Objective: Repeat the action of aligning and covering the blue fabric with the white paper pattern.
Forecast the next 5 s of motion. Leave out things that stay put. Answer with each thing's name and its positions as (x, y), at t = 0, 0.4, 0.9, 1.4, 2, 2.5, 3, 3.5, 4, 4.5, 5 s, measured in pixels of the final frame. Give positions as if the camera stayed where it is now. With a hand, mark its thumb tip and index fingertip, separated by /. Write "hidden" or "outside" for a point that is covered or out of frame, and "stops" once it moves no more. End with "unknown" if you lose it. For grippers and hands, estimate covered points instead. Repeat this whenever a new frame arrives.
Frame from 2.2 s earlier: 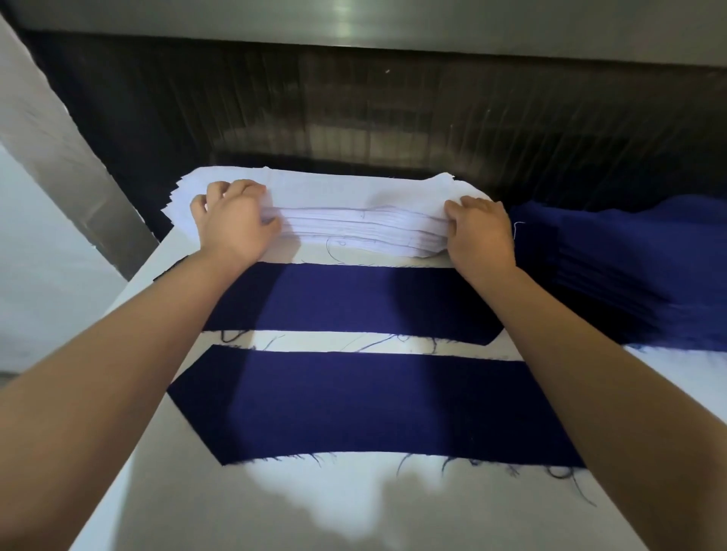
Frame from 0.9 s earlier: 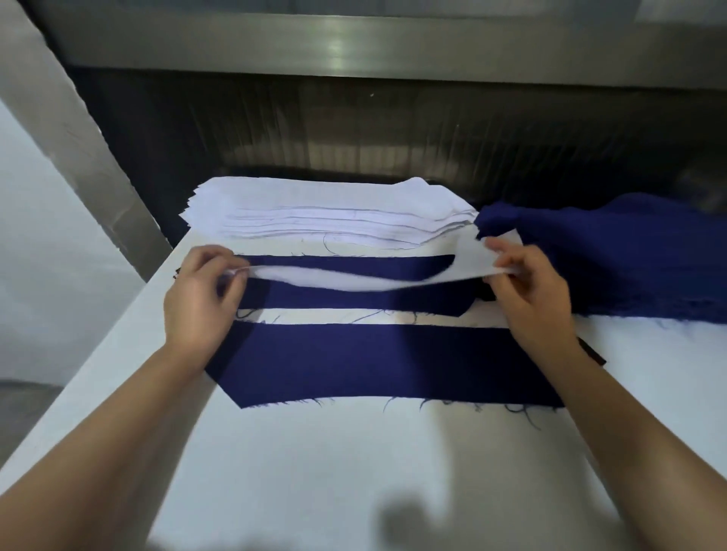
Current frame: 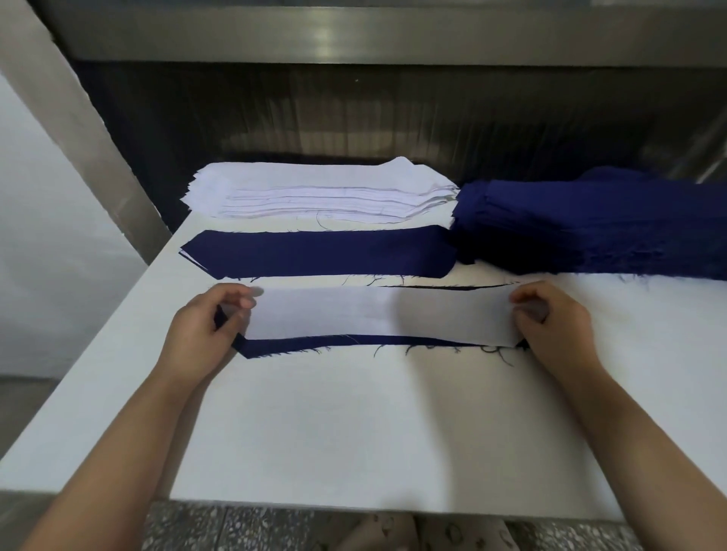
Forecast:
white collar-shaped pattern piece: (381, 312) (380, 314) (382, 318) (381, 316) (381, 316) (381, 313) (379, 313) (374, 313) (373, 314) (369, 317) (369, 328)
left hand: (240, 312)/(258, 298) (235, 322)/(256, 305) (224, 325)/(250, 314) (232, 325)/(253, 321) (231, 328)/(253, 320) (231, 327)/(251, 319) (231, 330)/(254, 318) (217, 312)/(225, 285) (196, 324)/(222, 289) (193, 313)/(216, 277) (243, 197)/(243, 185)
right hand: (521, 311)/(510, 299) (530, 310)/(513, 299) (532, 312)/(513, 300) (537, 313)/(513, 301) (530, 309)/(516, 300) (532, 311)/(515, 292) (525, 309)/(509, 299) (505, 308)/(498, 292) (509, 307)/(499, 291) (495, 287)/(481, 270) (403, 178)/(415, 148)

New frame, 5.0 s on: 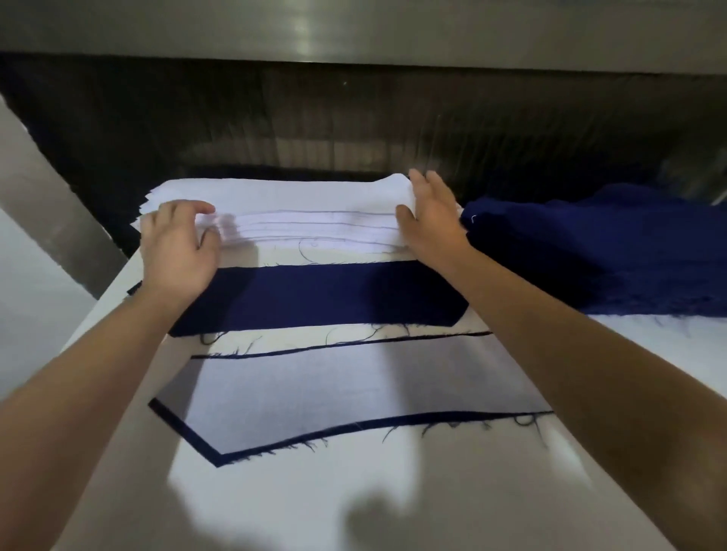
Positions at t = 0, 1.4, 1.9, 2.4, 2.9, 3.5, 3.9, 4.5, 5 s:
white collar-shaped pattern piece: (301, 195) (314, 201) (351, 274) (381, 357) (374, 361) stops
left hand: (205, 228)/(206, 212) (209, 217)/(212, 215) (221, 281)/(225, 272) (204, 401)/(239, 378) (199, 380)/(200, 374) (198, 401)/(219, 390) (178, 376)/(200, 345) (210, 405)/(195, 352) (200, 409)/(201, 362)
right hand: (403, 203)/(415, 166) (428, 186)/(425, 195) (472, 253)/(452, 224) (536, 345)/(509, 328) (542, 367)/(521, 355) (544, 366)/(523, 346) (541, 366)/(521, 348) (551, 364)/(531, 348) (552, 361)/(534, 345)

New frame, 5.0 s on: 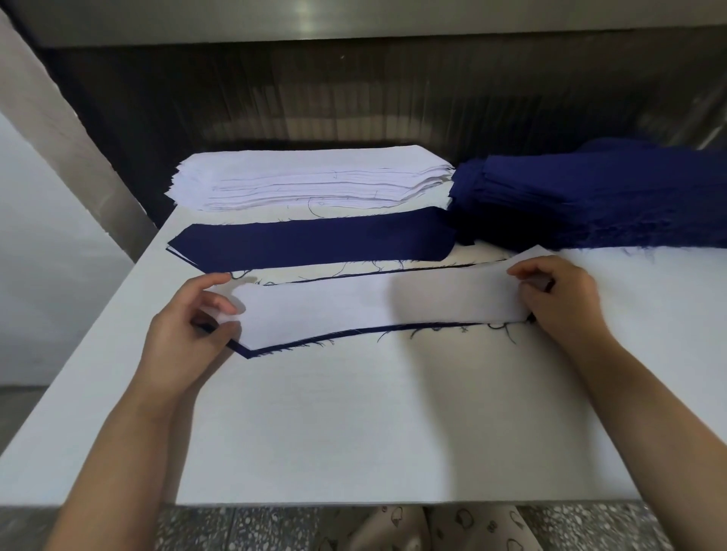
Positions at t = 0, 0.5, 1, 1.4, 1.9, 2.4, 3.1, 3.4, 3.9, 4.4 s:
blue collar-shaped fabric piece: hidden hidden hidden hidden (643, 166) (643, 166) (674, 160) (689, 157) (696, 157) (662, 150)
left hand: (233, 325)/(234, 280) (226, 328)/(239, 288) (225, 322)/(237, 295) (223, 316)/(232, 294) (272, 258)/(276, 241) (435, 181)/(437, 176) (480, 185)/(473, 182) (482, 170)/(486, 144) (593, 132)/(582, 138) (514, 146)/(536, 116)
right hand: (527, 283)/(510, 269) (522, 281)/(508, 272) (520, 286)/(505, 278) (519, 281)/(502, 277) (593, 212)/(574, 184) (517, 181)/(517, 163) (528, 173)/(543, 167) (540, 152)/(546, 160) (567, 157)/(557, 163) (631, 190)/(656, 161)

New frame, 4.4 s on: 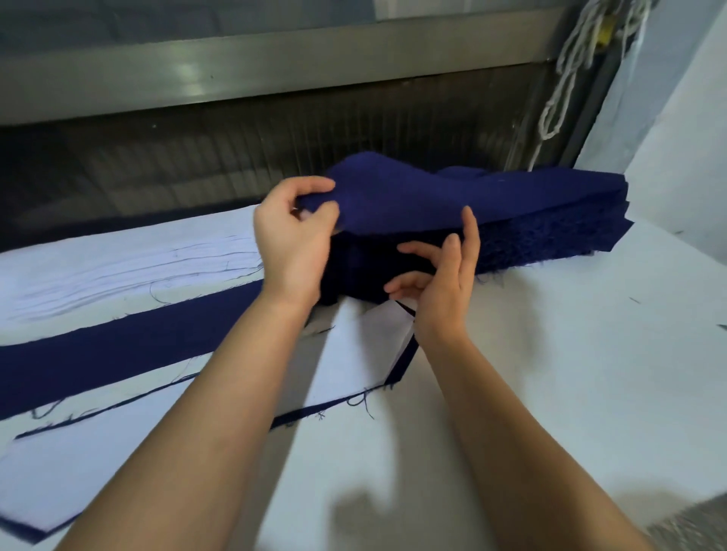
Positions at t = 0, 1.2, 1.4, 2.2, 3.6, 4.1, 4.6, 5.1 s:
blue collar-shaped fabric piece: (460, 199) (197, 410) (195, 422) (205, 416) (173, 441) (169, 436) (80, 385) (113, 346)
left hand: (328, 210)/(334, 181) (23, 445)/(20, 422) (26, 460)/(13, 445) (13, 471)/(25, 443) outside (9, 473)/(5, 450) outside (0, 380)/outside
right hand: (451, 235)/(465, 204) (391, 332)/(372, 303) (383, 323)/(372, 309) (388, 331)/(381, 314) (389, 331)/(378, 284) (389, 326)/(367, 316) (322, 310)/(299, 312) (301, 301)/(285, 297)

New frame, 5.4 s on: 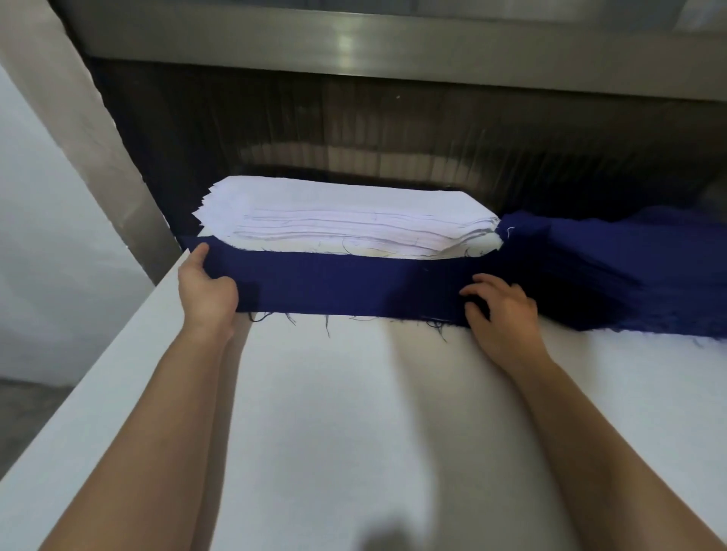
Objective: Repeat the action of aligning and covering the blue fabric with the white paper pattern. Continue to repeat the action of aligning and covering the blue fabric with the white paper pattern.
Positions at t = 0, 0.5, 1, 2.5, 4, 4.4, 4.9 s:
blue collar-shaped fabric piece: (636, 244) (636, 244) (636, 244) outside (450, 290) (429, 356) (405, 383)
left hand: (219, 290)/(197, 245) (228, 289)/(217, 234) (413, 274)/(420, 235) (625, 220)/(641, 183) (309, 293)/(315, 270) (262, 343)/(273, 330) (264, 370)/(270, 337)
right hand: (469, 302)/(461, 290) (457, 304)/(464, 268) (567, 243)/(573, 224) (616, 219)/(618, 218) (631, 291)/(650, 269) (582, 368)/(588, 355) (562, 379)/(543, 363)

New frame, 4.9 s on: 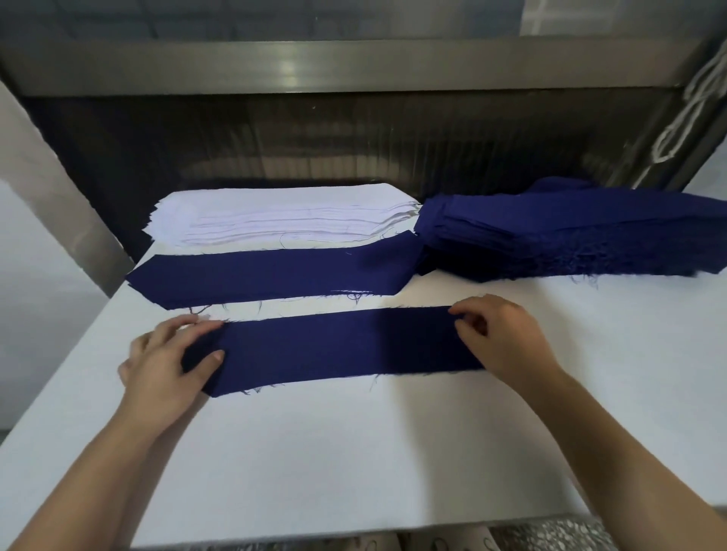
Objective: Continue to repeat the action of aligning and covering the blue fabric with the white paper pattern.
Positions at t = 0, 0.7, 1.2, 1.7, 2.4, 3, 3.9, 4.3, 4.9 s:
blue collar-shaped fabric piece: (341, 344) (337, 360) stops
white collar-shaped pattern piece: (284, 199) (284, 199) (284, 199) (293, 197) (289, 205) (303, 231) (337, 329) (340, 336) (338, 341)
left hand: (216, 351)/(220, 322) (224, 272)/(218, 264) (246, 191)/(230, 179) (254, 210)/(243, 204) (222, 199)/(217, 203) (202, 255)/(205, 254) (205, 348)/(207, 351) (195, 348)/(207, 346) (174, 347)/(205, 343)
right hand: (461, 319)/(448, 310) (406, 264)/(393, 241) (354, 209)/(362, 180) (355, 206)/(360, 197) (379, 203)/(369, 209) (403, 192)/(394, 188) (468, 324)/(453, 324) (473, 311)/(457, 294) (485, 328)/(462, 319)

